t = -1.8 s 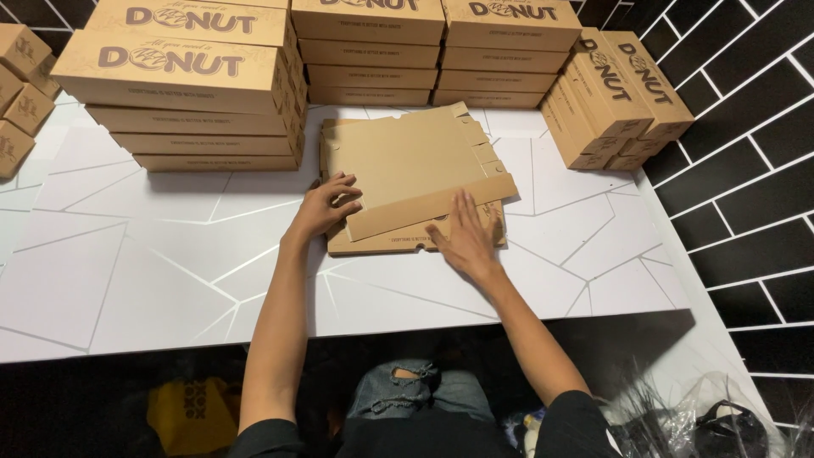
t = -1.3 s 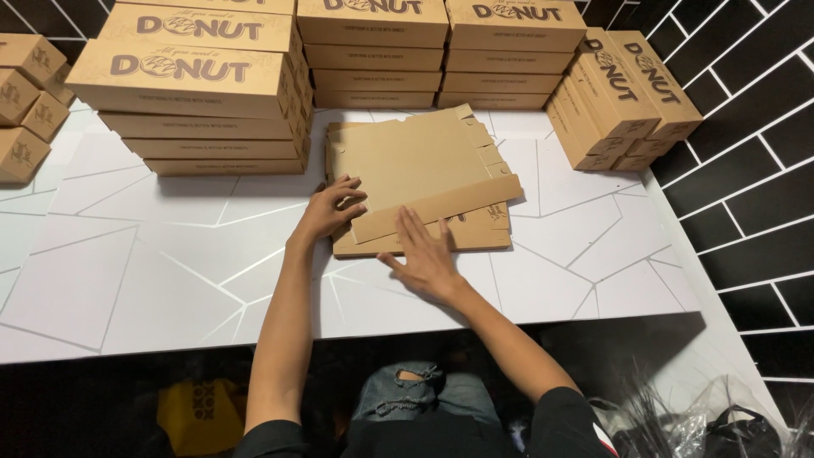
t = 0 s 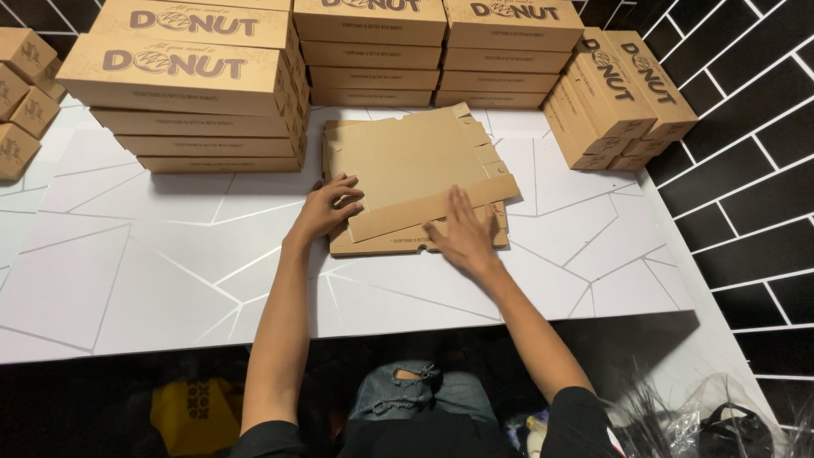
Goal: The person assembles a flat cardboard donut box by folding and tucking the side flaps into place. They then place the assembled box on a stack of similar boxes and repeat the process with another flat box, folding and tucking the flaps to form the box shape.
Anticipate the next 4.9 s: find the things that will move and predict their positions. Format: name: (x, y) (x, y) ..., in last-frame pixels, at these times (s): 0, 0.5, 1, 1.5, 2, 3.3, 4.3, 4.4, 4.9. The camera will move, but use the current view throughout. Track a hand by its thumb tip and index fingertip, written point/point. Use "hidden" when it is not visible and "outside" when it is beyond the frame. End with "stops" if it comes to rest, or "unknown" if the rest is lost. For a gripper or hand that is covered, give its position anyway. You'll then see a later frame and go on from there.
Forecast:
right hand: (421, 220)/(446, 194) (414, 225)/(442, 196) (383, 239)/(404, 206) (436, 207)/(462, 189) (397, 231)/(415, 205) (467, 196)/(488, 184) (444, 202)/(463, 185) (466, 194)/(487, 181) (370, 247)/(394, 213)

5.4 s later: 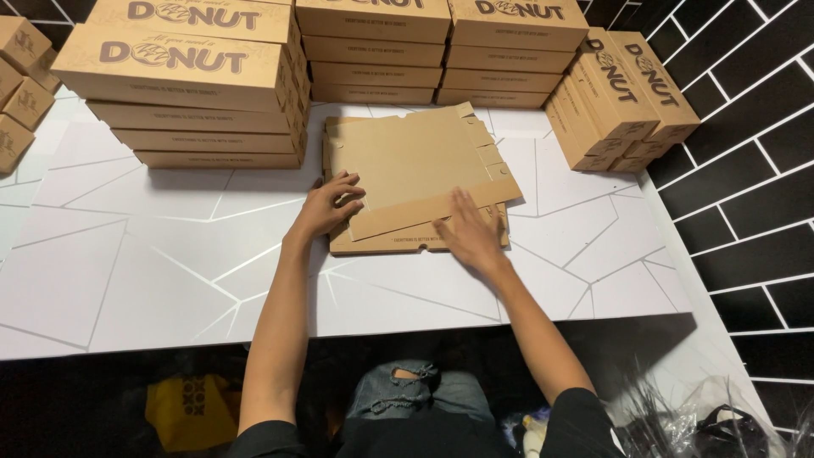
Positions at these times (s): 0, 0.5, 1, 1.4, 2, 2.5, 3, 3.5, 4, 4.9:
right hand: (432, 217)/(450, 195) (382, 239)/(406, 208) (394, 238)/(411, 210) (460, 212)/(487, 194) (366, 248)/(383, 215) (446, 206)/(469, 190) (363, 246)/(379, 215) (458, 200)/(482, 186) (355, 253)/(370, 220) (346, 260)/(366, 225)

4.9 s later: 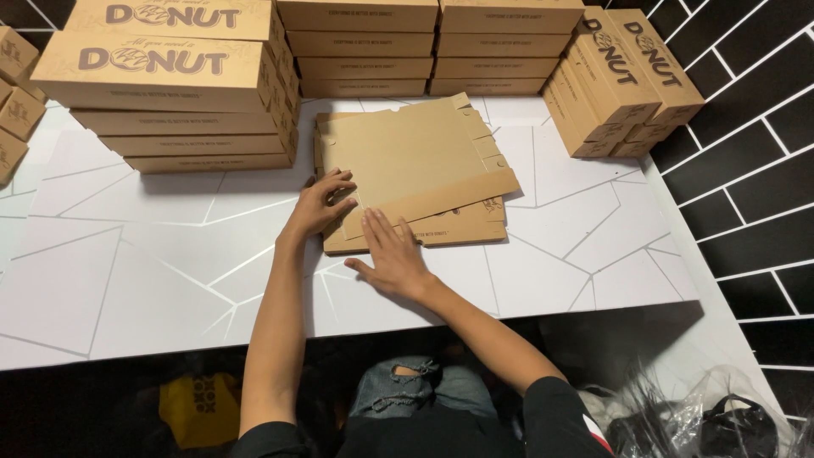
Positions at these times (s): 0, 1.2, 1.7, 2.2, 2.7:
right hand: (341, 257)/(362, 221) (325, 266)/(347, 224) (446, 199)/(469, 180) (372, 235)/(401, 200) (393, 230)/(414, 199)

